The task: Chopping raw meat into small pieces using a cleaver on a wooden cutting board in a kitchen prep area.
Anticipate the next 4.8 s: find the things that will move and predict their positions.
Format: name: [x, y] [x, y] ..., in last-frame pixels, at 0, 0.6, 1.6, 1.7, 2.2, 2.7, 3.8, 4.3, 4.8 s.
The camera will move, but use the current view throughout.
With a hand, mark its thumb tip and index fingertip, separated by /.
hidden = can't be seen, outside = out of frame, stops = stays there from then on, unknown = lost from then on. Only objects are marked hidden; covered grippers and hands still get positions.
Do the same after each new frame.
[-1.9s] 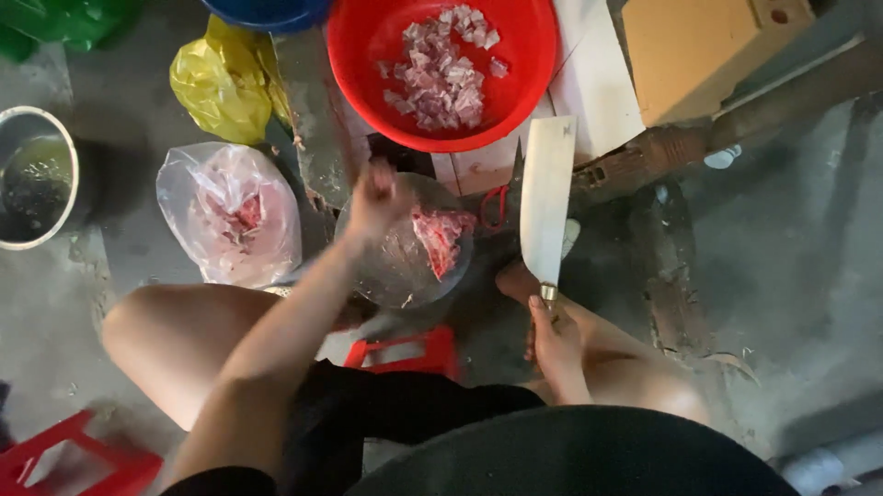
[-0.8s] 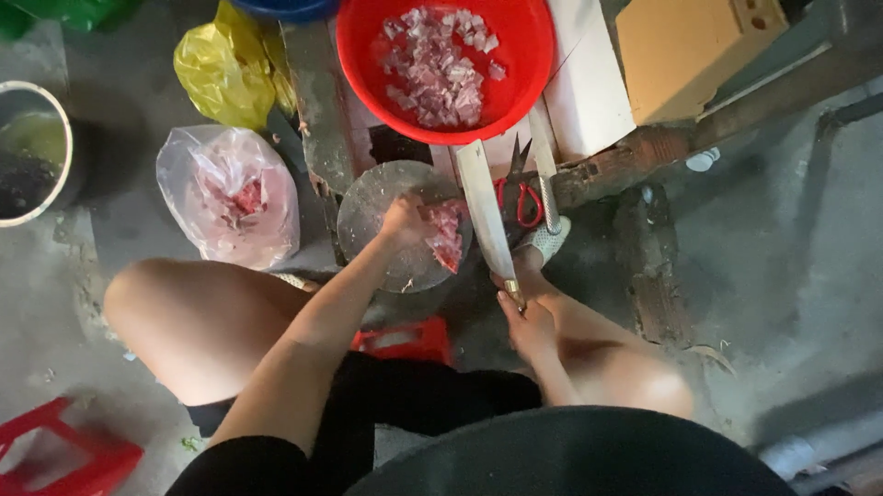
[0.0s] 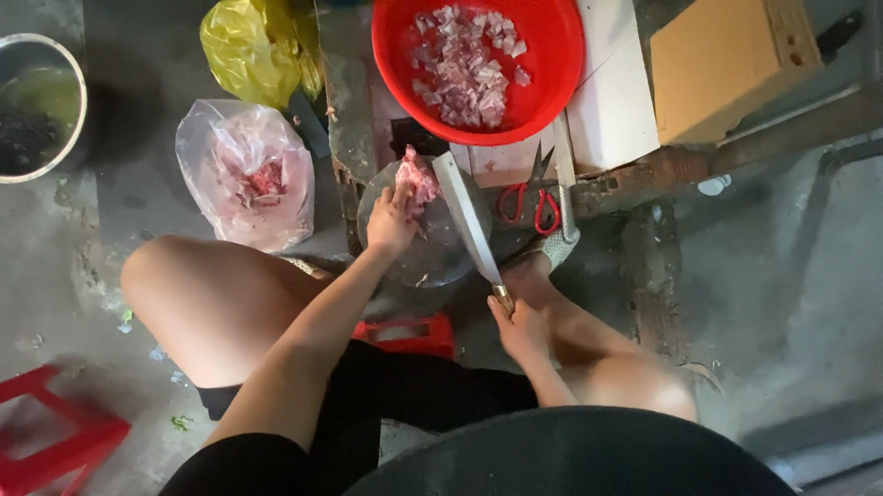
cleaver with wooden handle: [470, 229] [433, 204] [438, 193] [437, 239] [440, 210] [415, 185] [460, 202] [530, 111] [441, 193]
triangular slab of raw meat: [415, 185] [403, 203] [402, 192] [405, 242] [405, 213] [375, 161] [361, 167] stops
narrow strip of raw meat: hidden hidden [342, 180] [342, 180] [342, 180] [342, 180] [424, 148] [400, 179] [369, 164]
left hand: [412, 225]/[405, 183] [387, 225]/[396, 213] [399, 231]/[394, 228] [400, 241]/[394, 234] [404, 239]/[394, 207] [373, 195]/[367, 176] [416, 198]/[418, 185] [400, 208]/[398, 191] [404, 200]/[398, 198]
right hand: [488, 300]/[510, 322] [451, 269]/[469, 283] [458, 279]/[474, 294] [461, 286]/[479, 294] [477, 273]/[490, 274] [427, 256]/[442, 266] [485, 255]/[494, 257] [505, 231]/[502, 257] [455, 271]/[470, 283]

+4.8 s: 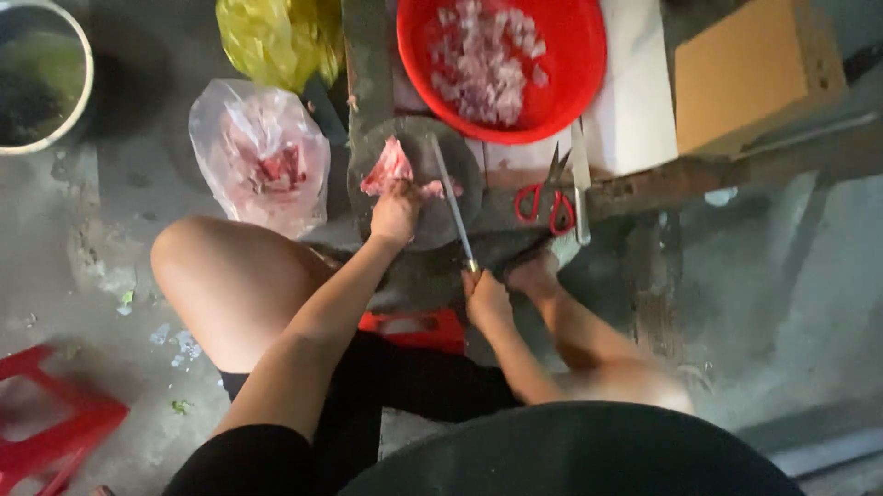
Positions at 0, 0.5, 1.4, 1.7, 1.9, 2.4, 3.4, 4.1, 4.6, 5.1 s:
cleaver with wooden handle: [454, 207] [451, 211] [458, 212] [467, 207] [569, 126] [455, 207] [449, 205] [522, 185] [441, 203] [473, 158]
narrow strip of raw meat: [436, 189] [426, 211] [434, 206] [444, 204] [453, 195] [445, 188] [437, 203] [440, 192] [463, 208] [454, 206]
left hand: [417, 211]/[411, 208] [410, 219]/[404, 207] [411, 228]/[406, 218] [413, 221]/[409, 208] [420, 214]/[417, 200] [422, 217]/[421, 206] [415, 226]/[409, 217] [419, 214]/[420, 204] [424, 223]/[427, 212] [426, 219]/[429, 209]
right hand: [465, 283]/[477, 296] [457, 271]/[458, 294] [464, 275]/[478, 284] [476, 269]/[491, 281] [527, 234]/[526, 257] [464, 272]/[482, 280] [457, 269]/[471, 281] [490, 266]/[478, 283] [450, 258]/[464, 269] [484, 257]/[503, 260]

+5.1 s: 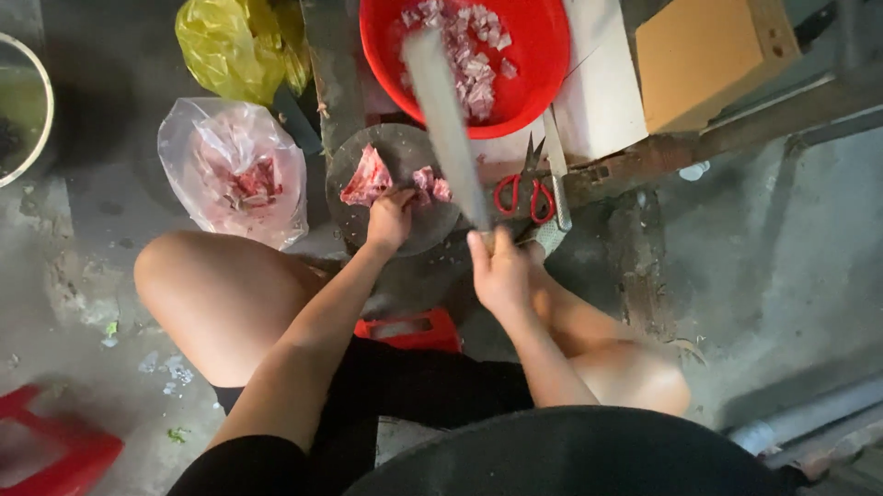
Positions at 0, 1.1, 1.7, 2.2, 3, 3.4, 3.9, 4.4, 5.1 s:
cleaver with wooden handle: [450, 138] [531, 205] [510, 224] [467, 229] [448, 224] [441, 211] [453, 205] [432, 206] [418, 217]
triangular slab of raw meat: [367, 179] [367, 179] [367, 179] [367, 179] [382, 175] [395, 183] [399, 197] [395, 188] [390, 186]
narrow strip of raw meat: [429, 186] [444, 188] [427, 142] hidden hidden hidden hidden hidden hidden
left hand: [410, 205]/[412, 195] [463, 197]/[441, 167] [448, 142]/[436, 125] [407, 136]/[408, 122] [379, 185]/[370, 185] [405, 198]/[398, 208] [397, 180]/[394, 173] [399, 188]/[393, 175] [384, 192]/[378, 184]
right hand: [470, 238]/[489, 239] [524, 279]/[521, 302] [507, 281]/[503, 297] [462, 277]/[469, 292] [458, 281]/[475, 292] [459, 274]/[473, 282] [470, 272]/[485, 278] [460, 279]/[478, 276] [453, 280]/[469, 276]

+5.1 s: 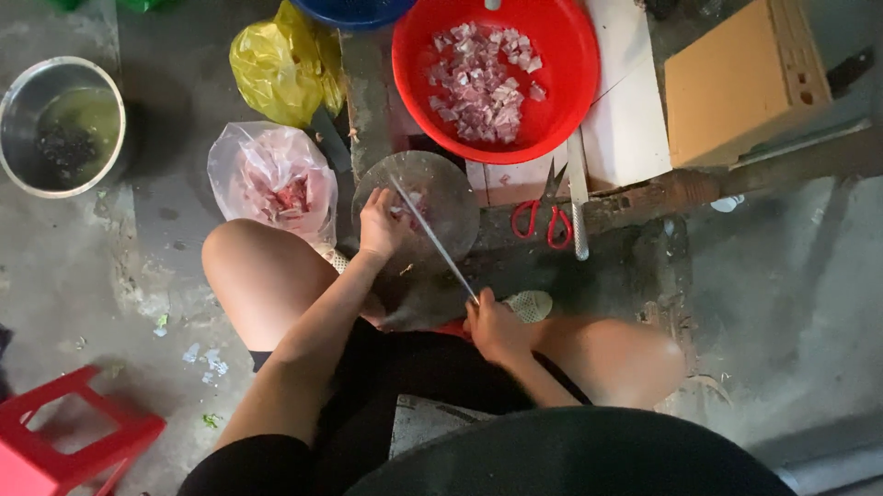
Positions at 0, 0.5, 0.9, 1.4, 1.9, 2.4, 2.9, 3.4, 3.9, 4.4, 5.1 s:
cleaver with wooden handle: [435, 240] [431, 201] [444, 215] [437, 217] [404, 183] [420, 199] [453, 237] [461, 249] [444, 212] [427, 216] [423, 220]
triangular slab of raw meat: [410, 209] [416, 215] [413, 204] [419, 211] [422, 205] [419, 203] [398, 209] [355, 179] [404, 190] [403, 206] [397, 208]
left hand: [404, 215]/[399, 208] [419, 222]/[412, 215] [404, 193]/[400, 188] [405, 199]/[398, 198] [403, 195]/[396, 193] [410, 201]/[405, 197] [379, 181]/[375, 180] [355, 149]/[351, 152] [393, 206]/[383, 205] [395, 234]/[390, 217] [399, 231]/[390, 213]
right hand: [464, 303]/[481, 298] [458, 270]/[475, 264] [473, 284]/[490, 282] [465, 281]/[481, 274] [451, 242]/[461, 235] [456, 256]/[471, 247] [489, 299]/[500, 281] [488, 299]/[500, 308] [467, 279]/[482, 282] [451, 275]/[468, 273] [456, 272]/[468, 266]

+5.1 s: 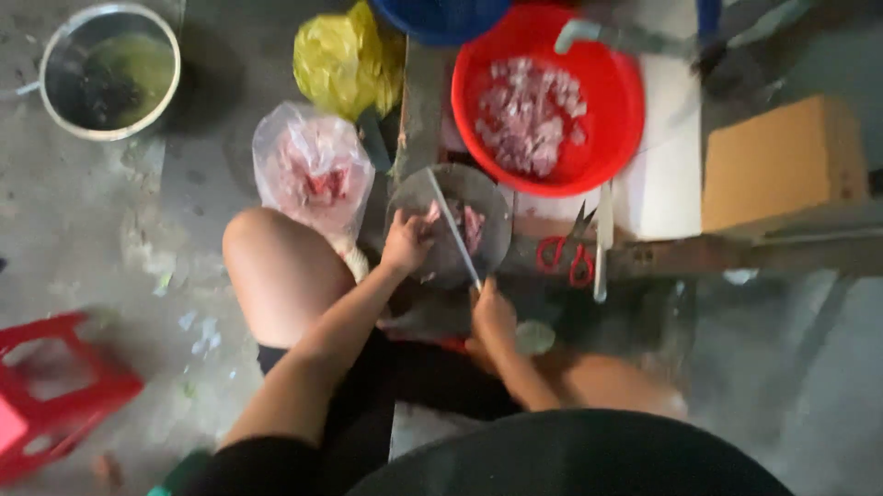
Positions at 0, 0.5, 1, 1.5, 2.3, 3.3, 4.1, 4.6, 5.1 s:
cleaver with wooden handle: [455, 231] [519, 122] [439, 239] [481, 243] [543, 260] [461, 241] [597, 264] [462, 240] [449, 236]
triangular slab of raw meat: [433, 215] [437, 212] [434, 216] [440, 215] [539, 90] hidden hidden hidden hidden
small cut of raw meat: [473, 227] [473, 227] [473, 227] [473, 227] [473, 227] [441, 226] [445, 224] [437, 232] hidden
left hand: [429, 237]/[425, 218] [419, 229]/[414, 218] [422, 240]/[409, 218] [435, 237]/[429, 207] [519, 131]/[516, 108] [438, 240]/[434, 235] [438, 237]/[432, 232] [433, 247]/[431, 230] [486, 143]/[476, 128]
right hand: [478, 289]/[490, 285] [515, 255]/[518, 269] [475, 297]/[484, 288] [489, 305]/[502, 321] [527, 309]/[523, 331] [480, 308]/[496, 312] [510, 278]/[510, 277] [478, 295]/[491, 301] [484, 292]/[504, 286]

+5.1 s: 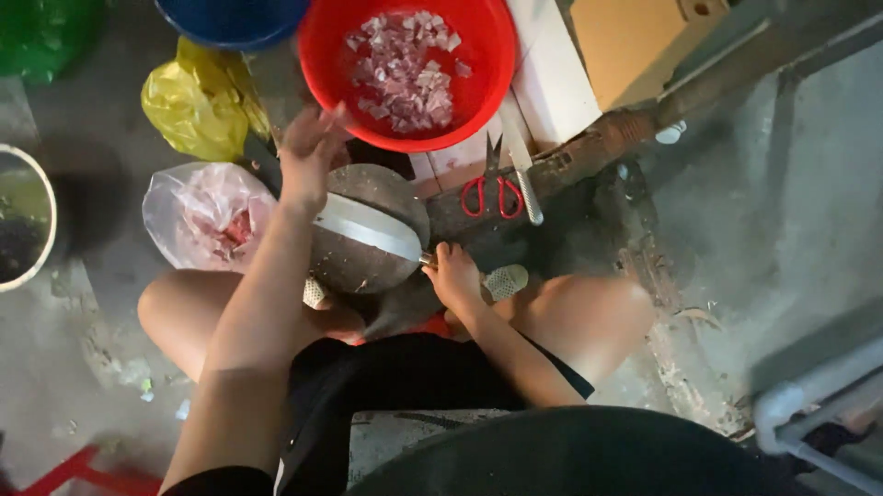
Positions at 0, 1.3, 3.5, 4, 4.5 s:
large red chunk of raw meat: hidden hidden [236, 249] [241, 231] [188, 184]
left hand: [334, 131]/[320, 120] [287, 249]/[286, 249] [236, 244]/[221, 248] [223, 224]/[213, 226] [165, 197]/[143, 184]
right hand: [425, 268]/[441, 254] [622, 299]/[624, 311] unknown

